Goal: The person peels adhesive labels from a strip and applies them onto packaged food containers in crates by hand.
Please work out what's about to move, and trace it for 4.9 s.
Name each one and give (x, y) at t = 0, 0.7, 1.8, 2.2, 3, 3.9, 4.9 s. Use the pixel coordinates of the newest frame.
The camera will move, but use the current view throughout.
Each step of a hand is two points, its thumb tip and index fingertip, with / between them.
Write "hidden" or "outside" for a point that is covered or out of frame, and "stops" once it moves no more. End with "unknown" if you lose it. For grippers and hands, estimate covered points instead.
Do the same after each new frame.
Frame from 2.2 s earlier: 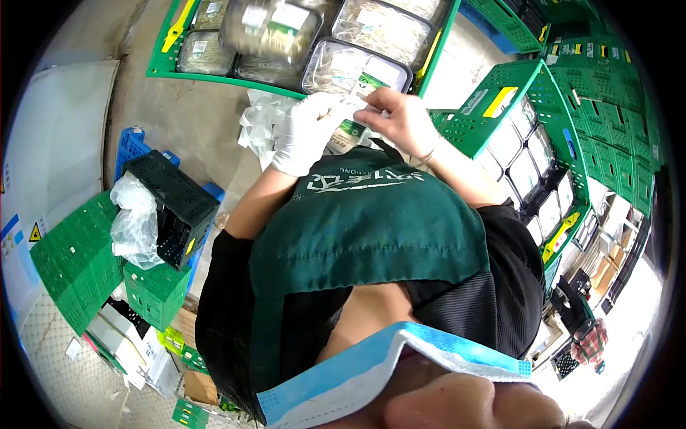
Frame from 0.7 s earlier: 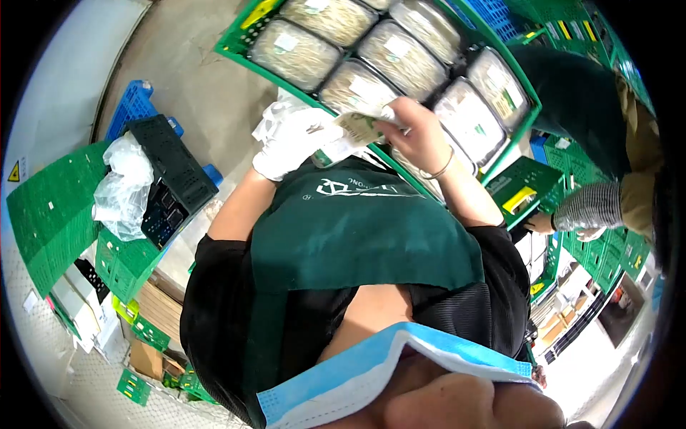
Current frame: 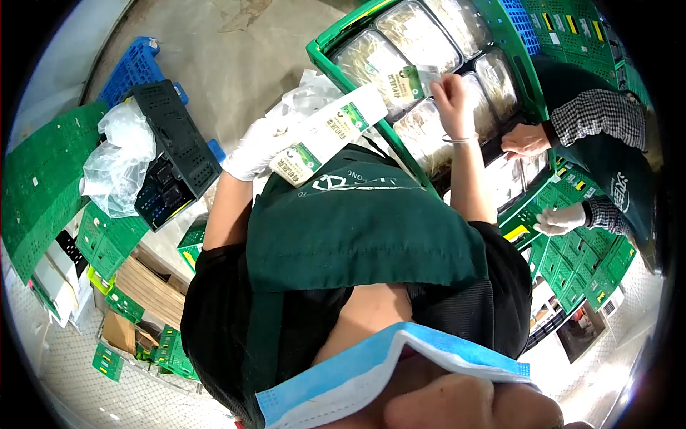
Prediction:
strip of adhesive labels: (327, 134) (369, 115) (426, 85) (420, 127) (451, 174) (420, 216) (416, 229)
green and white label: (411, 83) (383, 88) (383, 88) (383, 88) (383, 88) hidden hidden
green and white label: hidden (367, 114) (423, 51) (423, 51) (423, 51) hidden hidden
green and white label: hidden hidden (474, 39) (496, 40) hidden hidden hidden
green and white label: hidden hidden hidden (449, 111) (512, 112) hidden hidden
left hand: (299, 137)/(302, 132) (362, 116)/(367, 88) (404, 97)/(400, 90) (412, 117)/(414, 102) (440, 180)/(441, 173) (421, 222)/(425, 200) (412, 219)/(418, 210)
right hand: (421, 88)/(427, 84) (387, 126)/(392, 114) (478, 39)/(481, 38) (474, 107)/(470, 95) (503, 118)/(516, 110) (474, 187)/(472, 163) (447, 222)/(453, 208)

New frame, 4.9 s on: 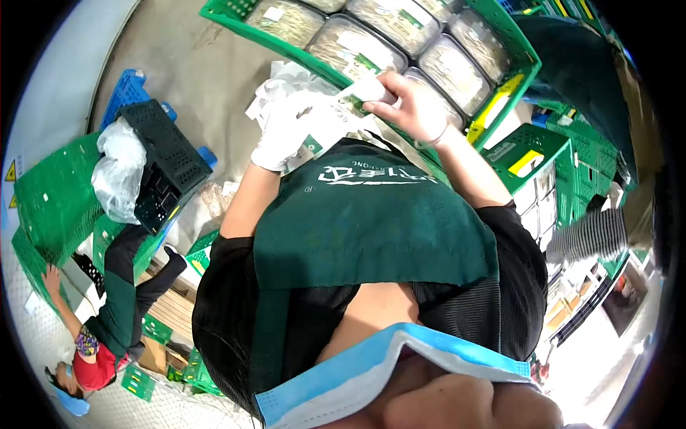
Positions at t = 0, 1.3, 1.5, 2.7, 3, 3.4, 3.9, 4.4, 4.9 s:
strip of adhesive labels: (330, 123) (426, 144) (399, 113) (338, 54) (273, 61) (206, 67) (244, 39) (243, 20) (265, 6)
green and white label: (359, 100) (426, 119) (434, 122) (434, 122) hidden hidden hidden hidden hidden
green and white label: hidden (459, 123) (464, 89) (465, 82) (465, 82) (465, 82) hidden hidden hidden
green and white label: hidden hidden hidden hidden (289, 71) (300, 25) (293, 27) stops
green and white label: hidden hidden hidden hidden hidden hidden (250, 20) outside outside
left hand: (316, 108)/(323, 97) (428, 135)/(421, 130) (389, 120)/(388, 110) (314, 55)/(324, 47) (267, 56)/(270, 54) (192, 70)/(197, 65) (241, 38)/(243, 33) (223, 32)/(228, 24) (249, 17)/(251, 16)
right hand: (374, 106)/(376, 87) (480, 121)/(482, 118) (482, 82)/(486, 72) (389, 42)/(387, 23) (284, 39)/(295, 33) (296, 21)/(313, 3) (263, 5)/(268, 5) outside outside

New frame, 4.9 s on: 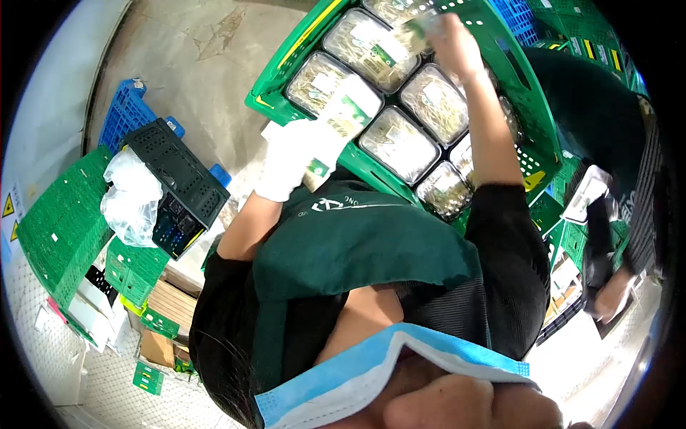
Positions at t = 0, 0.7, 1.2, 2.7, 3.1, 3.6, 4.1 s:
strip of adhesive labels: (341, 123) (407, 169) (411, 169) (410, 244) (364, 248) (391, 250) (421, 239)
green and white label: (416, 31) (465, 46) hidden hidden hidden hidden hidden
green and white label: hidden (429, 165) (495, 92) (488, 112) (488, 112) hidden hidden
green and white label: hidden hidden hidden (428, 232) (406, 149) stops
left hand: (324, 141)/(323, 133) (409, 165)/(410, 152) (405, 199)/(409, 188) (419, 253)/(420, 223) (363, 248)/(363, 232) (397, 237)/(403, 223) (414, 241)/(412, 236)
right hand: (426, 29)/(437, 22) (419, 164)/(421, 153) (474, 90)/(495, 81) (435, 245)/(431, 235) (402, 161)/(418, 151) (426, 178)/(434, 162) (488, 205)/(491, 201)

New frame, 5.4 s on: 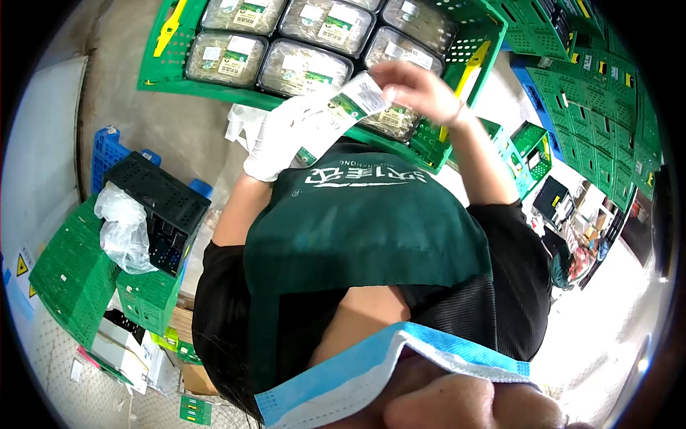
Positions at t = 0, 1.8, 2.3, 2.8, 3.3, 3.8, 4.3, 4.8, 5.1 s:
strip of adhesive labels: (338, 116) (427, 60) (544, 278) (166, 185) (156, 160) (164, 85) (175, 79) (202, 54) (204, 49)
green crate of packaged sprouts: (322, 48) (485, 114) (531, 170) stops
green and white label: hidden hidden (550, 276) (168, 181) (217, 57) hidden hidden hidden hidden
green and white label: hidden hidden hidden hidden hidden (219, 7) outside stops
left hand: (314, 121)/(318, 106) (449, 33)/(450, 38) (541, 286)/(541, 273) (172, 176)/(140, 144) (150, 162)/(151, 144) (156, 104)/(157, 93) (157, 90)/(160, 71) (181, 80)/(180, 75) (184, 79)/(187, 64)
right hand: (384, 94)/(374, 72) (522, 193)/(521, 197) (551, 276)/(557, 271) (189, 186)/(190, 177) (229, 42)/(231, 20) outside (225, 56)/(231, 35) outside outside

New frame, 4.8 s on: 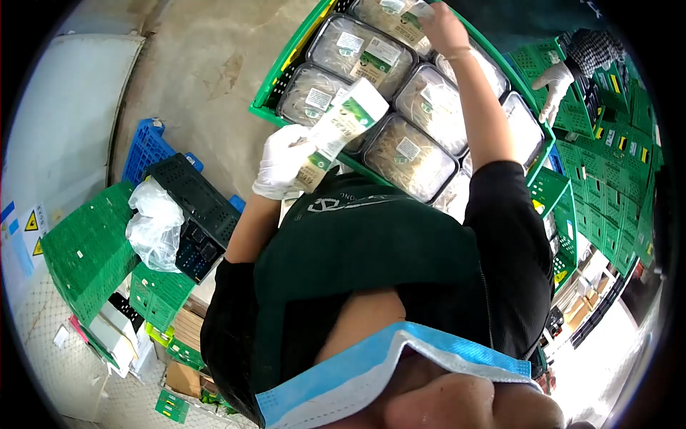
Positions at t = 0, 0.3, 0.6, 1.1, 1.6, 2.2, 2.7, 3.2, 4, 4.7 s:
strip of adhesive labels: (341, 127) (351, 128) (409, 152) (438, 171) (410, 190) (377, 212) (384, 243) (383, 254) (454, 268) (463, 241)
green and white label: hidden (366, 111) (409, 143) (498, 91) (486, 86) (486, 86) hidden hidden hidden hidden
green and white label: hidden hidden hidden hidden (419, 176) (459, 129) (462, 147) (462, 147) hidden hidden
green and white label: hidden hidden hidden hidden hidden hidden (424, 209) (425, 173) (425, 173) hidden
green and white label: hidden hidden hidden hidden hidden hidden hidden (392, 245) (486, 236) (486, 236)
green and white label: hidden hidden hidden hidden hidden hidden hidden hidden (470, 258) (516, 214)
left hand: (316, 144)/(314, 137) (320, 144)/(322, 129) (402, 162)/(413, 136) (428, 172)/(432, 171) (392, 185)/(391, 174) (365, 217)/(366, 207) (374, 250)/(377, 241) (369, 252)/(374, 237) (447, 260)/(446, 254) (461, 249)/(464, 239)
right hand: (419, 18)/(430, 6) (399, 102)/(395, 84) (417, 155)/(419, 141) (505, 93)/(513, 84) (443, 183)/(449, 168) (459, 138)/(482, 116) (437, 205)/(443, 194) (403, 257)/(405, 247) (479, 271)/(485, 257) (503, 223)/(520, 209)

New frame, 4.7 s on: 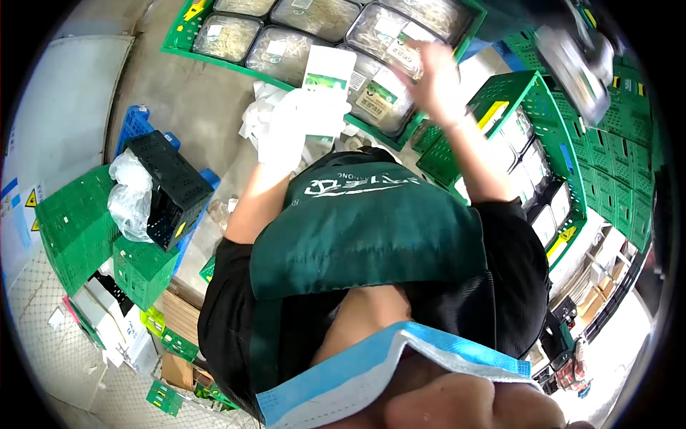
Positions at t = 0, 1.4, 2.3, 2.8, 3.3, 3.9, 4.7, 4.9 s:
strip of adhesive labels: (325, 94) (162, 108) (163, 80) (173, 64) (189, 48) (217, 30) (244, 61) (260, 59)
green and white label: hidden (221, 26) (231, 39) stops
green and white label: hidden hidden (196, 81) outside outside outside hidden hidden
green and white label: hidden hidden hidden hidden hidden (197, 8) outside outside
green and white label: hidden hidden hidden hidden hidden hidden (254, 52) (306, 14)
left hand: (322, 103)/(333, 96) (154, 112)/(160, 108) (167, 73)/(170, 68) (167, 62)/(173, 56) (185, 53)/(189, 51) (218, 23)/(224, 18) (247, 55)/(246, 50) (245, 68)/(244, 71)
right hand: (395, 71)/(407, 41) (221, 20)/(230, 13) (160, 63)/(166, 56) (223, 4)/outside outside (227, 20)/(229, 15) (258, 54)/(262, 47) (313, 4)/(324, 3)

